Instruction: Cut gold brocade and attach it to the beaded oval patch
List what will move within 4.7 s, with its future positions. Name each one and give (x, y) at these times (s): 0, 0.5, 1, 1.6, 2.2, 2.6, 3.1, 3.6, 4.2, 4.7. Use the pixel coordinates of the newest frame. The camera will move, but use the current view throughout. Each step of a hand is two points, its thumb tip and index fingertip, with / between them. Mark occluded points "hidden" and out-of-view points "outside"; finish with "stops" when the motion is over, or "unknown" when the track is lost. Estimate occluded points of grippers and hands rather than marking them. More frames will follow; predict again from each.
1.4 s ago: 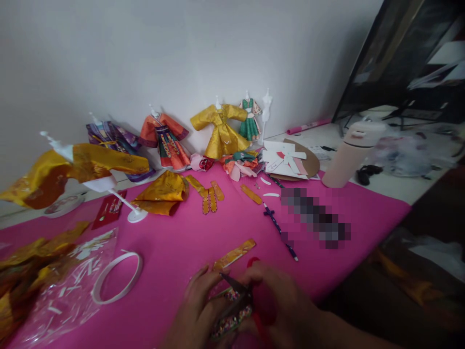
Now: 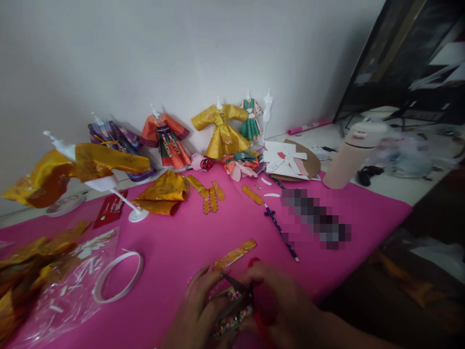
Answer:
right hand: (246, 321)/(242, 291) (244, 320)/(242, 289) (248, 316)/(243, 289) (250, 312)/(244, 290) (251, 313)/(244, 288) stops

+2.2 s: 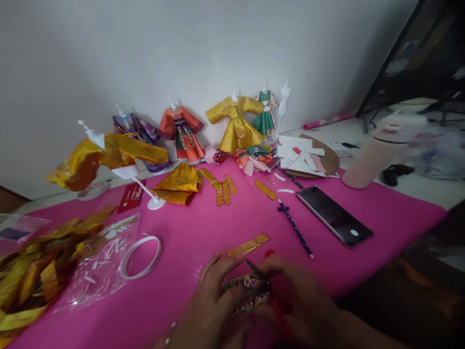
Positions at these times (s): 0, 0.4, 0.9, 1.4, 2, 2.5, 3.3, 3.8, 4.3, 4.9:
left hand: (234, 310)/(252, 283) (239, 311)/(257, 293) (238, 313)/(254, 293) (238, 306)/(254, 283) (238, 313)/(255, 291) (239, 312)/(256, 296) (235, 313)/(252, 287) (237, 316)/(253, 297) (236, 315)/(252, 293) (236, 315)/(256, 292)

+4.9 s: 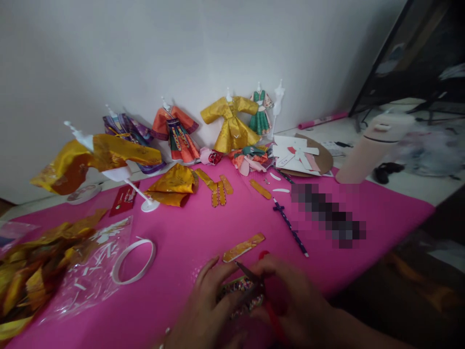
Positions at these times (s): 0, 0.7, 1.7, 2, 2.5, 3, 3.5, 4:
beaded oval patch: (240, 297) (241, 297) (241, 296) (241, 297) (239, 299) (239, 299) (238, 304) (237, 306)
left hand: (231, 317)/(251, 294) (231, 314)/(248, 291) (231, 309)/(244, 296) (229, 305)/(238, 297) (234, 312)/(236, 283) (237, 306)/(236, 284) (236, 311)/(239, 292) (231, 312)/(237, 293)
right hand: (262, 304)/(255, 279) (263, 304)/(254, 279) (261, 306)/(254, 282) (261, 308)/(254, 287) (255, 308)/(255, 280) (258, 305)/(257, 280) (258, 309)/(255, 281) (253, 316)/(254, 286)

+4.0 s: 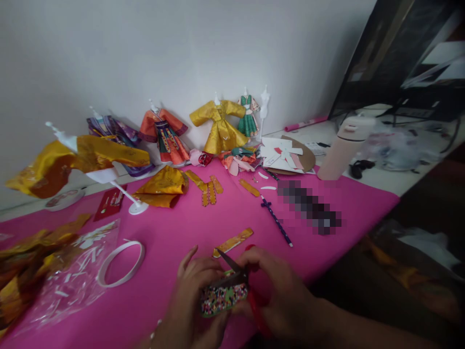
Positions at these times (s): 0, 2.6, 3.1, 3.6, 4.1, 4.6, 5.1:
red-handled scissors: (243, 276) (241, 293) (242, 299) (257, 300) (254, 306) stops
beaded oval patch: (224, 294) hidden hidden hidden (208, 303) stops
right hand: (239, 302)/(238, 273) (266, 315)/(248, 294) (259, 314)/(248, 300) (283, 298)/(268, 307) (280, 304)/(263, 313) stops

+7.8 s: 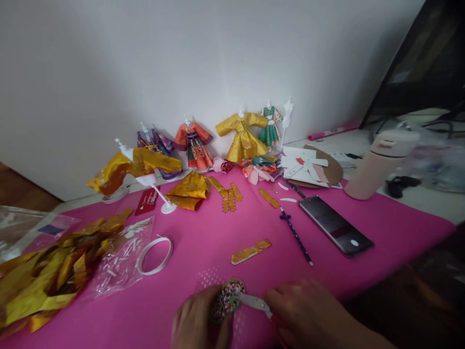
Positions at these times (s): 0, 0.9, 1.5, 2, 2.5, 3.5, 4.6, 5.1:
red-handled scissors: (264, 306) (268, 304) (276, 279) (281, 268) (278, 271) (276, 273) (274, 282) (274, 283)
beaded oval patch: (228, 300) (221, 289) (209, 265) stops
long gold brocade strip: (251, 251) (251, 251) (251, 251) (251, 251) (254, 264) (258, 274) stops
left hand: (224, 309)/(219, 290) (209, 299)/(221, 284) (210, 284)/(222, 268) (254, 299)/(254, 281) (255, 303)/(259, 285) (249, 304)/(258, 290) (251, 314)/(259, 299) (251, 314)/(257, 298)
right hand: (289, 318)/(273, 313) (293, 309)/(278, 312) (297, 287)/(283, 288) (299, 280)/(290, 281) (296, 280)/(285, 280) (299, 282)/(287, 284) (298, 292)/(286, 293) unknown

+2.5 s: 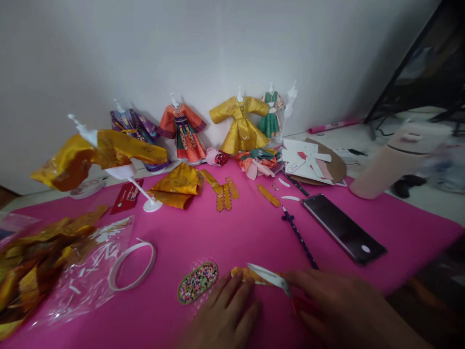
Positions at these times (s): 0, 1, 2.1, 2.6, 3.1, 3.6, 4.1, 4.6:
red-handled scissors: (283, 285) (281, 288) (278, 298) stops
long gold brocade strip: (254, 276) (259, 288) stops
left hand: (256, 325)/(260, 301) (249, 326)/(259, 307) (251, 340)/(261, 319) (251, 338)/(258, 318) (251, 345)/(260, 319) (254, 342)/(258, 319) (255, 338)/(259, 320) (254, 338)/(259, 321)
right hand: (306, 297)/(292, 297) (309, 300)/(296, 302) (307, 310)/(293, 312) unknown

